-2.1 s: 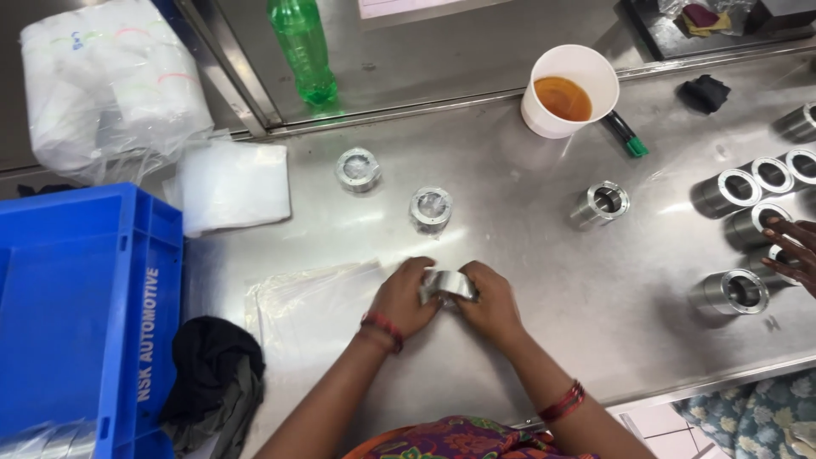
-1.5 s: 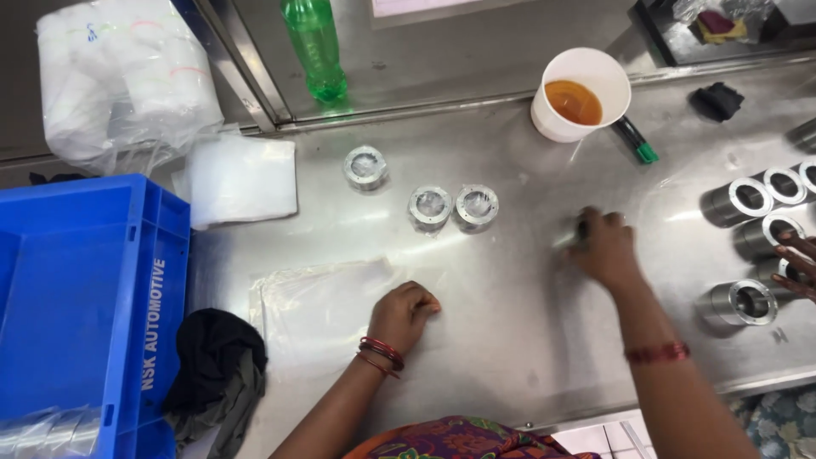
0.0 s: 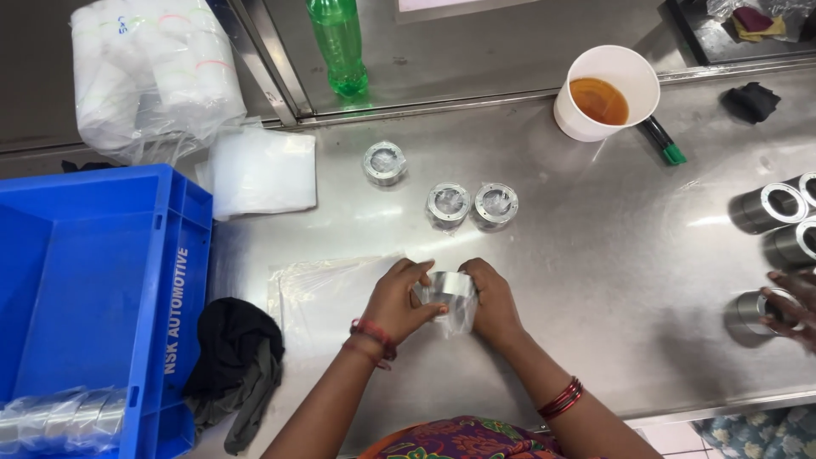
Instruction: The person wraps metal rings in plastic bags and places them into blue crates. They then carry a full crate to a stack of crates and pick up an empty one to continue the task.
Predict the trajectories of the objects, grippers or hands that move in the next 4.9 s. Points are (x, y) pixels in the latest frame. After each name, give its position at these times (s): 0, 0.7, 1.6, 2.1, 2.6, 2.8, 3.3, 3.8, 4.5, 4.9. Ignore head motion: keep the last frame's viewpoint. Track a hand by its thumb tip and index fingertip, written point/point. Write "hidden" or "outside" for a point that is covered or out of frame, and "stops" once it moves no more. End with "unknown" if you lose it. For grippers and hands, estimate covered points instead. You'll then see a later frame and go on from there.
metal ring in plastic: (384, 163) (394, 164) (277, 239) (187, 296) (87, 354) (64, 376) outside hidden hidden hidden
metal ring in plastic: (447, 205) (447, 205) (316, 252) (216, 288) (111, 350) (88, 372) (31, 404) hidden hidden hidden
metal ring in plastic: (495, 205) (495, 205) (346, 253) (235, 289) (113, 359) (85, 379) (34, 405) hidden hidden hidden
metal ring: (450, 288) (495, 185) (469, 201) (211, 315) (81, 386) (32, 409) outside hidden hidden hidden
left hand: (444, 306)/(439, 285) (389, 179)/(389, 128) (466, 207)/(470, 178) (246, 299)/(245, 249) (133, 304)/(152, 293) (120, 314)/(135, 308) (96, 369)/(104, 341) (96, 297)/(132, 277) (379, 345)/(379, 317) (387, 325)/(386, 314)
right hand: (451, 296)/(459, 275) (520, 205)/(509, 180) (475, 216)/(476, 170) (268, 301)/(279, 236) (122, 326)/(134, 314) (76, 344)/(122, 330) (29, 418)/(72, 361) (375, 404)/(375, 386) (794, 312)/(791, 292) (775, 139)/(782, 126)

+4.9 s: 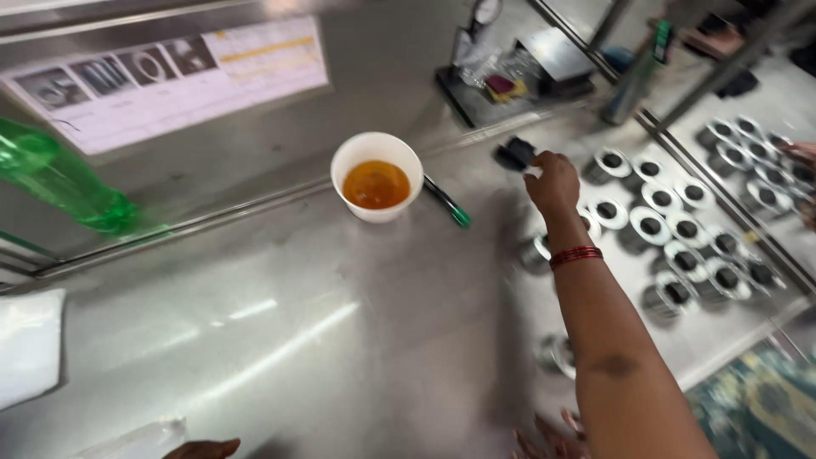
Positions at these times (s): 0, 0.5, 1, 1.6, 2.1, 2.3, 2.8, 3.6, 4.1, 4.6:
small black cloth: (514, 154) (430, 133) (388, 129) (632, 233) (572, 284) (553, 316) (606, 353) (502, 384) (532, 365) (498, 383)
metal ring: hidden hidden hidden (558, 245) (552, 278) (589, 307) (357, 292) stops
metal ring: hidden hidden hidden (578, 350) (578, 350) (578, 350) (578, 350) (516, 376) (408, 357) (408, 357)
metal ring: hidden hidden hidden hidden hidden hidden hidden (527, 319) (463, 355) (471, 387)
left hand: (229, 456)/(234, 437) (227, 440)/(227, 435) (194, 455)/(207, 437) (499, 307)/(505, 264) (552, 257)/(540, 268) (555, 334)/(547, 286) (473, 330)/(485, 306) (501, 392)/(473, 353) (474, 374)/(456, 326) (481, 416)/(466, 349)
right hand: (528, 177)/(530, 165) (430, 134)/(430, 124) (395, 134)/(395, 122) (649, 238)/(653, 221) (576, 306)/(598, 260) (553, 327)/(558, 277) (613, 368)/(615, 337) (506, 389)/(511, 331) (535, 383)/(532, 345) (504, 387)/(504, 327)

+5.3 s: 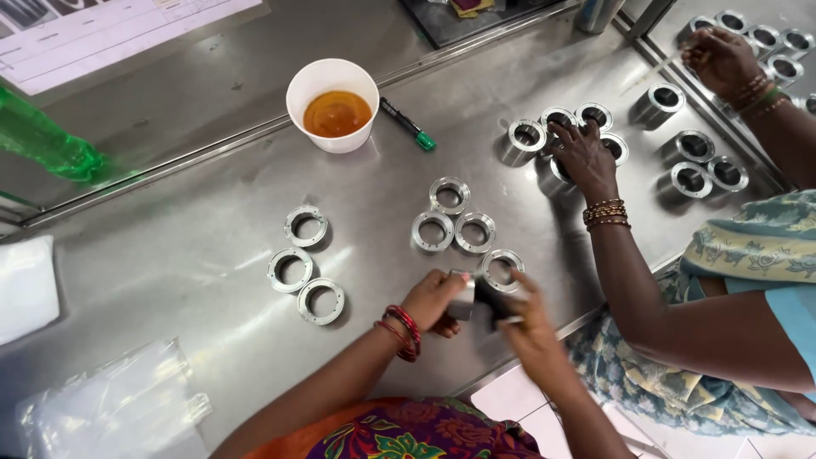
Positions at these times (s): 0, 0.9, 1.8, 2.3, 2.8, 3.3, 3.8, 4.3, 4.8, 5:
small black cloth: (495, 302) (497, 273) (503, 283) (463, 297) (525, 310) (480, 293) (484, 305) (485, 237) (460, 266) (502, 250)
metal ring: (462, 295) (349, 342) stops
metal ring: (432, 232) (436, 234) (334, 251) stops
metal ring: (449, 195) (449, 195) (454, 209) (448, 282) (365, 285) stops
metal ring: (474, 232) (474, 232) (474, 232) (474, 232) (474, 232) (458, 278) (446, 290) (395, 318) stops
metal ring: (524, 140) (524, 140) (524, 140) (524, 140) (524, 140) (524, 140) (524, 140) (406, 192) (438, 228) (408, 221)
left hand: (467, 291)/(450, 287) (453, 249)/(426, 229) (442, 241)/(445, 187) (445, 314)/(448, 268) (453, 297)/(445, 239) (464, 290)/(451, 252) (461, 322)/(456, 273) (418, 224)/(404, 185) (454, 261)/(446, 239) (419, 253)/(406, 219)
right hand: (505, 324)/(514, 278) (492, 281)/(500, 253) (503, 287)/(504, 266) (461, 298)/(461, 246) (530, 318)/(530, 292) (476, 295)/(485, 242) (485, 302)/(480, 255) (486, 243)/(489, 218) (463, 255)/(460, 219) (514, 247)/(520, 213)

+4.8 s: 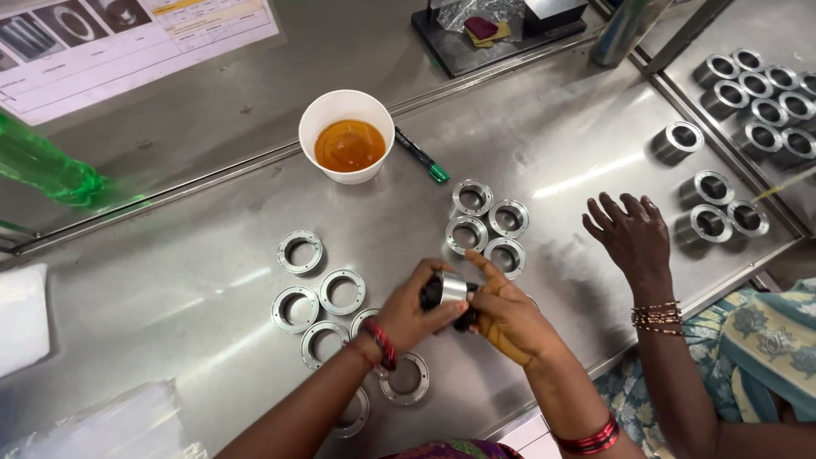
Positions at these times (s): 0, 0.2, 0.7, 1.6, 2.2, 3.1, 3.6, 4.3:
small black cloth: (467, 307) (511, 290) (498, 279) (516, 290) (479, 293) (515, 309) (561, 296) (528, 289)
metal ring: (450, 289) (415, 269) (345, 250) stops
metal ring: (467, 236) (467, 236) (462, 269) (404, 304) stops
metal ring: (472, 196) (472, 196) (472, 196) (471, 216) (463, 278) (388, 229) stops
metal ring: (504, 258) (504, 258) (504, 258) (504, 258) (504, 258) (507, 296) (488, 285) (451, 263)
metal ring: (509, 218) (509, 218) (509, 218) (509, 218) (509, 218) (509, 218) (509, 218) (523, 276)
left hand: (462, 307)/(453, 278) (424, 289)/(411, 252) (472, 258)/(455, 258) (466, 243)/(477, 195) (480, 293)/(467, 271) (499, 325)/(500, 280) (460, 251)/(459, 219) (528, 297)/(519, 257)
right hand: (471, 298)/(467, 256) (524, 289)/(530, 251) (502, 288)/(518, 249) (521, 293)/(520, 277) (484, 292)/(486, 245) (513, 307)/(515, 250) (561, 312)/(584, 264) (535, 292)/(540, 245)

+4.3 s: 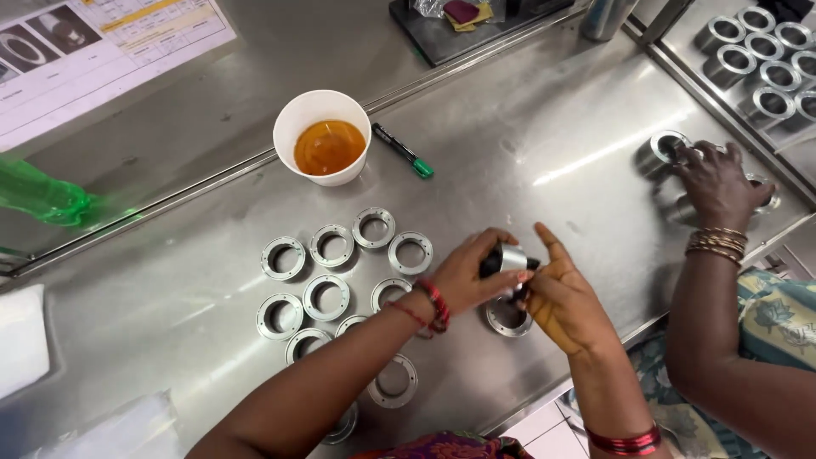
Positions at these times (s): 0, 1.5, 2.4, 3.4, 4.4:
small black cloth: (525, 273) (536, 301) (502, 252) (569, 293) (581, 257)
metal ring: (511, 260) (413, 248) stops
metal ring: hidden (450, 231) (489, 234) (449, 302) (449, 302)
metal ring: hidden (496, 294) (496, 294) (530, 277) hidden
metal ring: hidden (515, 247) (515, 247) (515, 247) (536, 242)
left hand: (522, 281)/(513, 241) (473, 323)/(464, 287) (491, 239)/(479, 235) (545, 283)/(508, 266) (550, 250)/(516, 230)
right hand: (531, 275)/(536, 227) (549, 298)/(528, 284) (494, 259)/(505, 202) (578, 317)/(606, 270) (585, 275)/(606, 244)

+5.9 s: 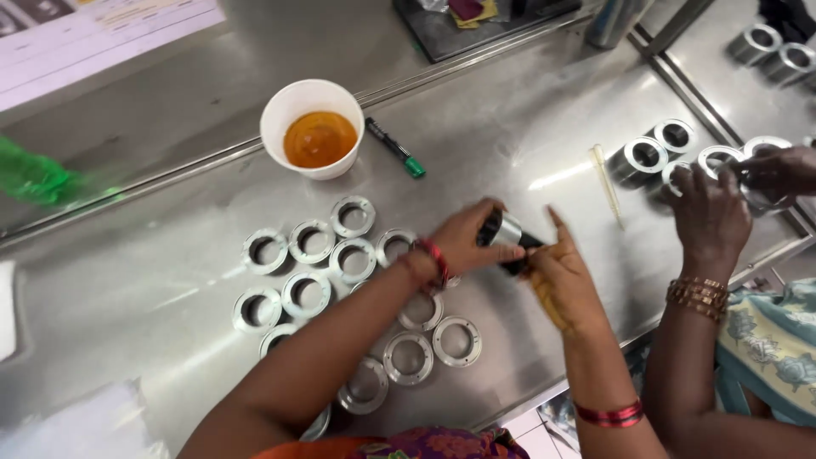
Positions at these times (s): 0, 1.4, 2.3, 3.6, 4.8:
stack of clear plastic bags: (83, 423) (83, 423) (83, 423) (83, 423) outside
metal ring: (353, 217) (251, 247) (163, 299) stops
metal ring: (396, 247) (256, 296) outside stops
metal ring: (456, 342) (344, 439) outside stops
metal ring: (505, 232) (315, 332) outside stops
left hand: (513, 255)/(503, 216) outside outside outside outside
right hand: (529, 253)/(536, 209) (287, 246)/(277, 229) outside outside outside/(115, 445)

